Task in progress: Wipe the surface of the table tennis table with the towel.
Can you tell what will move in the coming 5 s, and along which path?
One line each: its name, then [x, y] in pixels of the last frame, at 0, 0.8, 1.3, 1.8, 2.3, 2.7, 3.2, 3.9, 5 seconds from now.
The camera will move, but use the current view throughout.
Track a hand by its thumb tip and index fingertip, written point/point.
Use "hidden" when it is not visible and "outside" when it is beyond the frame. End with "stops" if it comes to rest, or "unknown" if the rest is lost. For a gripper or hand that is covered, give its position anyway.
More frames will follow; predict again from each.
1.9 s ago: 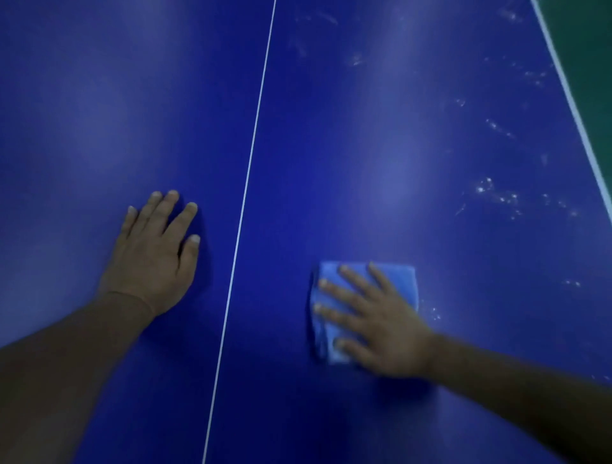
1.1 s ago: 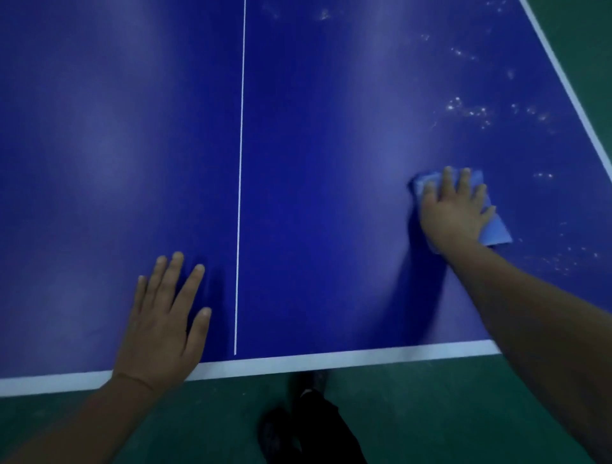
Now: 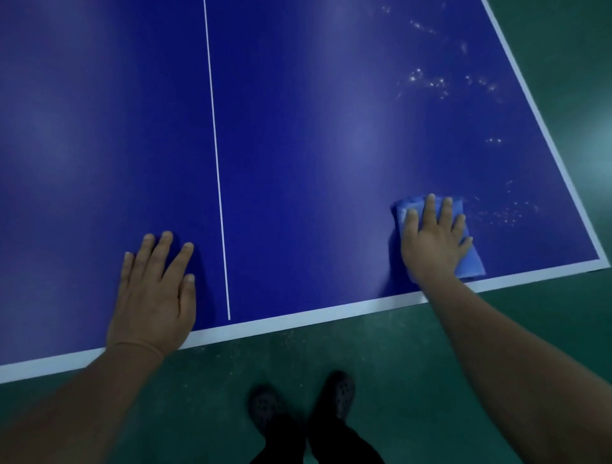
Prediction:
folded blue towel: [438, 239] [416, 243] [493, 246] [553, 218] [583, 238] [561, 249] [374, 190] [492, 204] [580, 233]
left hand: [187, 273]/[182, 245] [374, 268]/[350, 238] [406, 262]/[377, 242] [405, 259]/[374, 243] [404, 259]/[375, 242] [401, 261]/[375, 242] [391, 260]/[364, 230] [394, 262]/[376, 238] [507, 258]/[470, 236]
right hand: [415, 212]/[434, 198] [389, 245]/[384, 217] [467, 253]/[459, 225] [527, 212]/[523, 189] [558, 239]/[549, 216] [535, 234]/[538, 216] [356, 198]/[341, 176] [470, 215]/[455, 194] [560, 239]/[540, 215]

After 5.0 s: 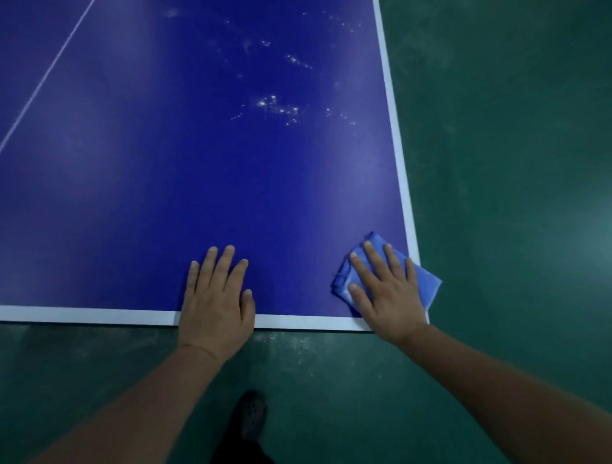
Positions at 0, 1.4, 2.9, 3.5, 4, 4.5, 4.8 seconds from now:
folded blue towel: [385, 282] [345, 151] [278, 101] [347, 105] [365, 155] [377, 110] [402, 67]
left hand: [248, 288]/[239, 260] [287, 222]/[260, 214] [284, 216]/[263, 223] [287, 215]/[261, 220] [287, 223]/[260, 216] [298, 220]/[265, 215] [347, 203]/[314, 198]
right hand: [355, 283]/[355, 256] [333, 169]/[314, 157] [253, 101]/[251, 85] [324, 104]/[324, 89] [345, 163]/[335, 150] [359, 112]/[349, 101] [408, 70]/[400, 57]

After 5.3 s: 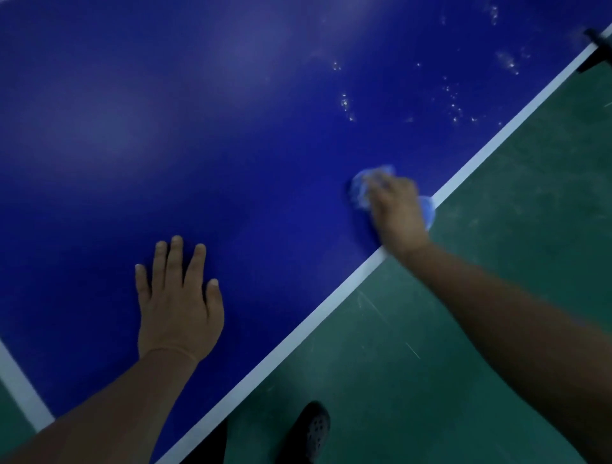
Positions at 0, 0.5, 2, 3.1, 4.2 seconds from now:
folded blue towel: [390, 201] [391, 196] [290, 85] outside outside
left hand: [209, 281]/[192, 248] [209, 279]/[193, 247] [203, 103]/[172, 96] [202, 98]/[178, 95] [202, 90]/[178, 96]
right hand: [376, 202]/[369, 188] [375, 189]/[375, 168] [279, 107]/[256, 102] [116, 4]/outside outside

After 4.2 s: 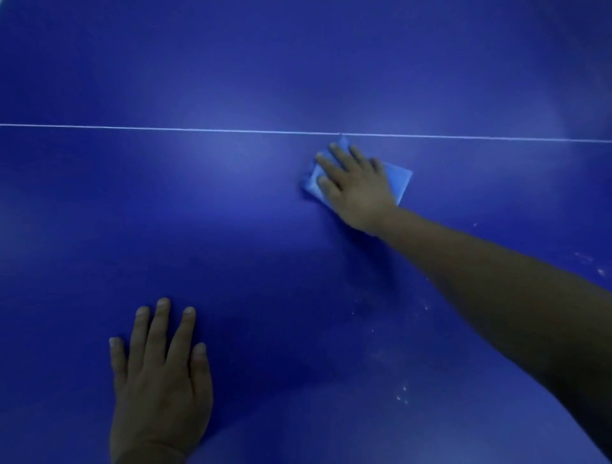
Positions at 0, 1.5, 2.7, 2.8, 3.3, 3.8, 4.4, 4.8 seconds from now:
folded blue towel: [356, 180] [387, 328] outside outside outside outside outside outside
left hand: [199, 345]/[185, 312] [205, 350]/[181, 313] outside outside outside outside outside outside
right hand: [326, 179]/[325, 157] [356, 342]/[332, 311] outside outside outside outside outside outside

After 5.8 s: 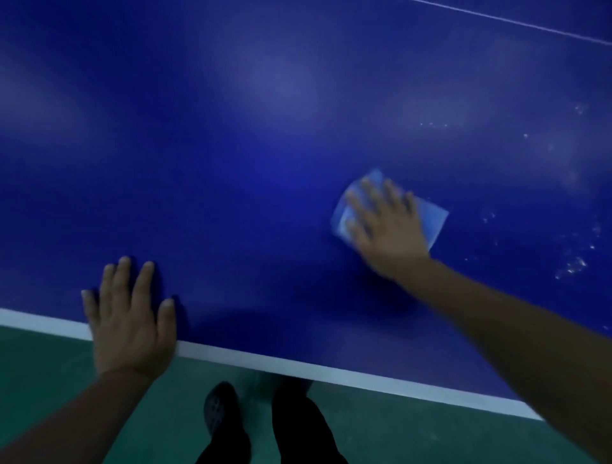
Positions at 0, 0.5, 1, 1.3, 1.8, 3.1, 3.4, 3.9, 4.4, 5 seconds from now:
folded blue towel: [388, 218] [363, 249] [387, 315] [345, 326] [384, 215] [439, 40] [425, 23] [444, 32] [483, 48] [468, 39]
left hand: [166, 296]/[143, 265] [159, 299]/[136, 262] [162, 300]/[154, 267] [161, 306]/[151, 268] [269, 228]/[266, 205] [330, 143]/[321, 122] [335, 133]/[322, 122] stops
right hand: [351, 220]/[351, 192] [329, 256]/[327, 228] [351, 310]/[362, 274] [307, 330]/[312, 292] [351, 225]/[347, 199] [412, 28]/[419, 12] [398, 11]/outside [417, 25]/[420, 7] [455, 34]/[459, 21] [438, 25]/[440, 7]

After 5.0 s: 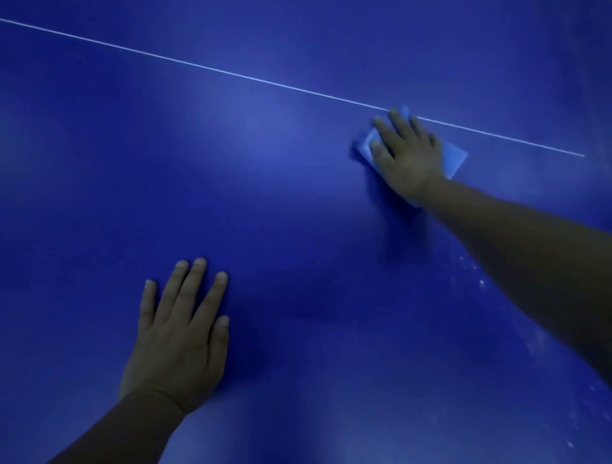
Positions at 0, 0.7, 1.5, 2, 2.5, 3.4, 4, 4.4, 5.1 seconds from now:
folded blue towel: [410, 156] [419, 309] [472, 439] outside outside outside outside outside outside
left hand: [223, 310]/[217, 275] [220, 314]/[216, 274] outside/[216, 433] outside outside outside outside outside outside
right hand: [374, 139]/[377, 114] [376, 323]/[365, 284] [424, 424]/[428, 371] outside outside outside outside outside outside

